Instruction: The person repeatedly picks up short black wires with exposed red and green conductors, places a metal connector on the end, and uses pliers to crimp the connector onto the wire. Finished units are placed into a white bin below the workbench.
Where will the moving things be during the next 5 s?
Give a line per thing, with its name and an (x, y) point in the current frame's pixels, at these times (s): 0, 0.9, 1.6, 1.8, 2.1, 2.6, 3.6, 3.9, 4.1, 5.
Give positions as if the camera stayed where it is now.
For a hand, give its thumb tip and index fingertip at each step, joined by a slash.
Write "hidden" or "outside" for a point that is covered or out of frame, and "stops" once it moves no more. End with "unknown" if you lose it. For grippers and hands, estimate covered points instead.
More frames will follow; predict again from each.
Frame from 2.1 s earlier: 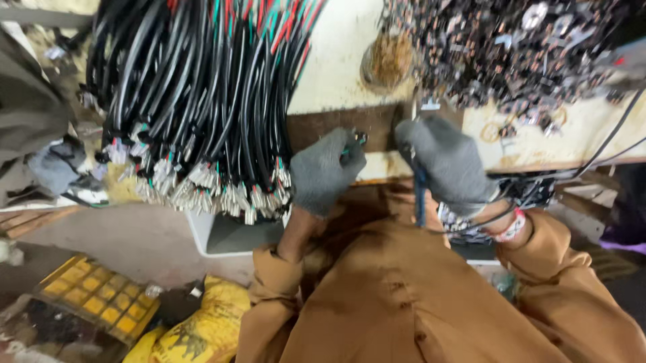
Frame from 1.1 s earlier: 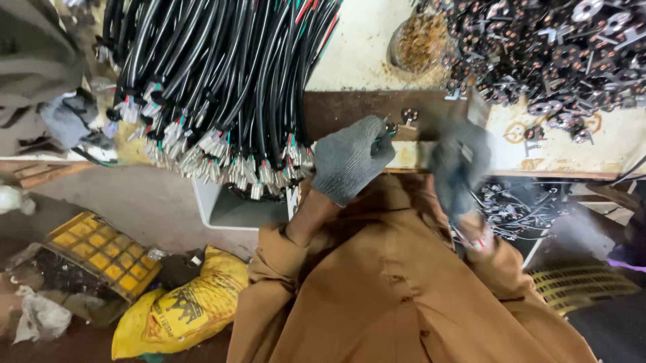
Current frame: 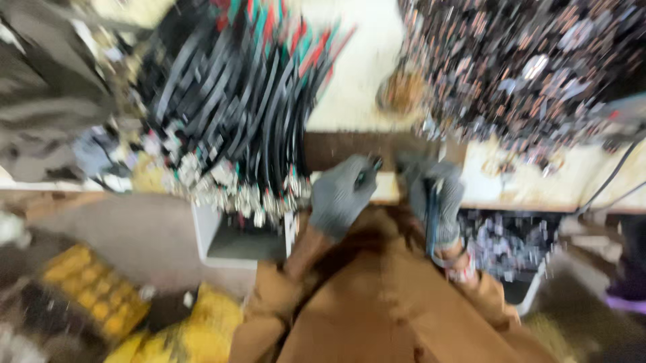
black cable with red and green wires: (363, 175) (376, 171) (380, 169) (379, 169) (380, 169) (380, 170) (380, 172) (378, 172) (378, 171) (353, 177)
round black and metal connector: (376, 162) (386, 147) (378, 149) (378, 149) (378, 148) (378, 149) (375, 152) (373, 152) stops
left hand: (373, 174)/(367, 172) (373, 184)/(380, 160) (376, 173)/(377, 166) (376, 173)/(378, 164) (376, 173)/(378, 164) (377, 172)/(378, 164) (378, 174)/(380, 163) (378, 174)/(379, 164) (377, 175)/(378, 165) (370, 176)/(368, 170)
right hand: (429, 170)/(430, 169) (389, 172)/(410, 162) (386, 171)/(412, 162) (385, 170)/(410, 161) (386, 171)/(412, 160) (388, 171)/(410, 162) (388, 172)/(411, 164) (386, 173)/(410, 163) (388, 175)/(411, 164) (427, 181)/(424, 182)

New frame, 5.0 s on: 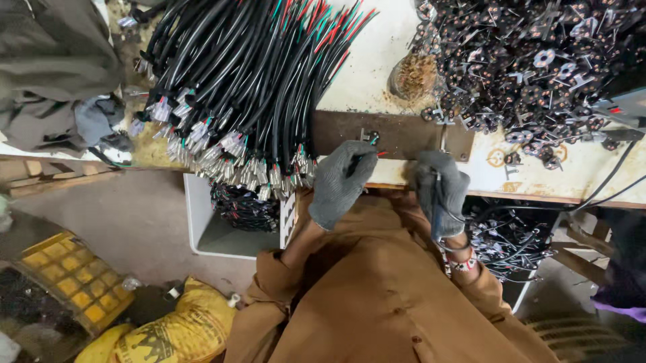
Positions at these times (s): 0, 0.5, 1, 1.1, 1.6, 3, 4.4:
blue-handled soldering iron: (438, 192) (437, 184) (421, 198) (422, 199) (430, 187) (462, 180) (439, 185)
black cable with red and green wires: (355, 161) (365, 172) (377, 173) (378, 173) (370, 170) (363, 166) (372, 164)
round black and metal connector: (371, 137) (383, 152) (381, 151) (381, 151) (378, 150) (386, 150) (389, 149)
left hand: (372, 160)/(370, 154) (382, 168)/(382, 160) (371, 173)/(370, 181) (373, 171)/(373, 174) (379, 171)/(379, 161) (383, 163)/(382, 162) (385, 169)/(384, 160)
right hand: (428, 168)/(425, 169) (394, 163)/(421, 154) (411, 176)/(398, 162) (410, 175)/(404, 163) (390, 172)/(415, 152) (451, 163)/(449, 147) (399, 173)/(420, 153)

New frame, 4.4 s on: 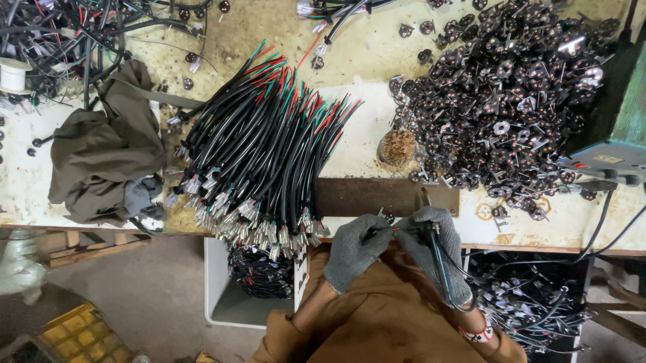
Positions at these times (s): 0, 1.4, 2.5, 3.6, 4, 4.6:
blue-handled soldering iron: (438, 249) (441, 254) (428, 256) (430, 272) (431, 275) (432, 267)
black cable with red and green wires: (376, 231) (379, 167) (393, 231) (382, 236) hidden hidden
round black and metal connector: (389, 217) (369, 149) (399, 228) (395, 225) (394, 223) (393, 220)
left hand: (387, 235)/(385, 227) (381, 165)/(377, 161) (393, 233)/(389, 229) (390, 231)/(387, 227) (392, 232)/(389, 219) (389, 223)/(383, 221)
right hand: (401, 238)/(417, 220) (413, 232)/(429, 230) (396, 239)/(417, 226) (407, 258)/(418, 251) (416, 258)/(421, 254) (412, 247)/(417, 241)

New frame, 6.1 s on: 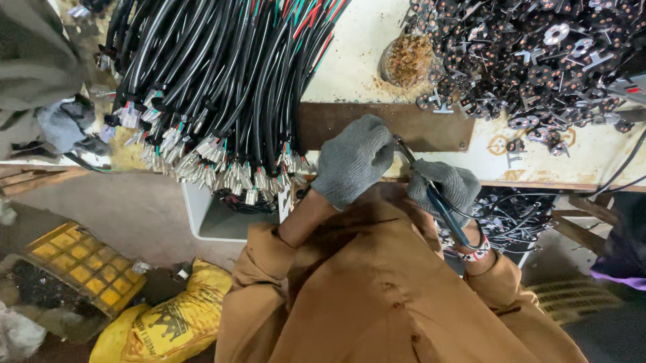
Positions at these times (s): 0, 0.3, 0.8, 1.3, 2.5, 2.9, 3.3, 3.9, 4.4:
blue-handled soldering iron: (432, 192) (434, 191) (446, 193) (464, 183) (455, 189) (428, 174) (454, 176) (467, 178) (463, 182)
black cable with red and green wires: hidden hidden hidden hidden (385, 162) (379, 169) (372, 176) hidden hidden
round black and metal connector: (396, 139) (397, 139) (396, 141) (376, 142) (400, 148) (401, 144) (404, 160) hidden hidden
left hand: (391, 147)/(385, 146) (391, 146)/(384, 145) (389, 145)/(382, 146) (368, 146)/(364, 147) (395, 154)/(389, 152) (394, 154)/(389, 152) (367, 190)/(356, 179) (317, 152)/(306, 138) (218, 103)/(214, 92)
right hand: (412, 179)/(422, 169) (419, 173)/(428, 169) (428, 169)/(435, 159) (451, 146)/(453, 145) (445, 173)/(447, 167) (411, 150)/(425, 145) (428, 144)/(450, 141) (449, 146)/(463, 145) (444, 142)/(458, 141)

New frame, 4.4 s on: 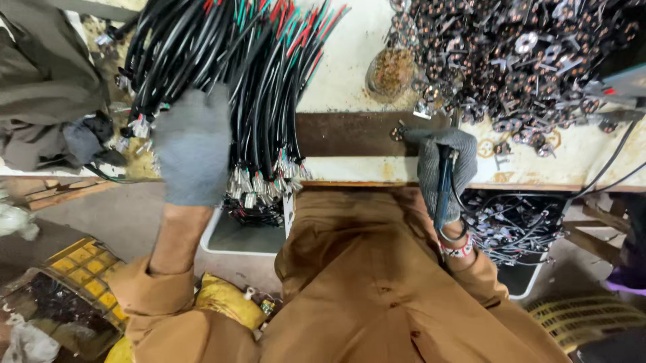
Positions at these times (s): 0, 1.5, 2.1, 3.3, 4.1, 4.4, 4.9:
blue-handled soldering iron: (445, 176) (441, 199) (430, 201) (442, 194) (439, 185) (424, 176) (440, 197)
round black and metal connector: (399, 132) (399, 132) (399, 132) (399, 132) (399, 132) (393, 140) (382, 140)
black cable with red and green wires: hidden (366, 185) (368, 183) (360, 189) (364, 129) (358, 130) (361, 156)
left hand: (218, 109)/(215, 100) (368, 188)/(365, 177) (370, 193)/(368, 179) (375, 187)/(375, 178) (386, 122)/(379, 116) (379, 126)/(370, 122) (377, 148)/(374, 143)
right hand: (426, 140)/(438, 138) (392, 181)/(430, 171) (384, 187)/(421, 182) (396, 184)/(426, 160) (402, 155)/(437, 154) (391, 150)/(419, 150) (414, 176)/(421, 159)

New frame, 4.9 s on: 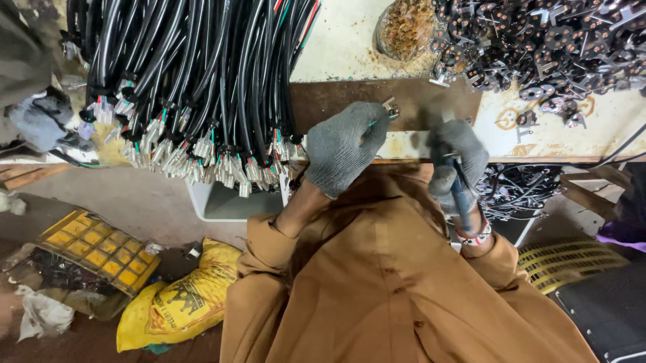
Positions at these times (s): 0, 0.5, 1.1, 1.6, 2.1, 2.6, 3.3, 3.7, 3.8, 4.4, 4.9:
blue-handled soldering iron: (457, 176) (433, 170) (429, 177) (435, 175) (431, 175) (428, 170) (433, 168) (432, 168) (435, 170) (486, 182) (526, 66)
round black and metal connector: (391, 110) (391, 110) (391, 110) (391, 110) (391, 110) (391, 110) (391, 110) (391, 110) (391, 110) (370, 108) (366, 114)
black cable with red and green wires: (367, 129) (369, 132) (374, 132) (372, 131) (371, 131) (297, 173) (296, 177) (295, 174) (296, 172) (353, 131) (352, 137)
left hand: (386, 120)/(383, 113) (388, 123)/(385, 113) (391, 118)/(385, 120) (390, 119)/(380, 125) (391, 121)/(383, 119) (389, 123)/(383, 122) (389, 118)/(382, 122) (388, 121)/(380, 125) (387, 122)/(380, 124) (372, 122)/(369, 117) (365, 123)/(360, 127)
right hand: (429, 152)/(437, 132) (413, 155)/(422, 146) (407, 157)/(416, 150) (412, 156)/(424, 146) (408, 156)/(419, 147) (407, 160)/(415, 149) (412, 151)/(422, 135) (414, 150)/(423, 137) (413, 150)/(422, 140) (459, 145)/(474, 134) (518, 29)/(540, 28)

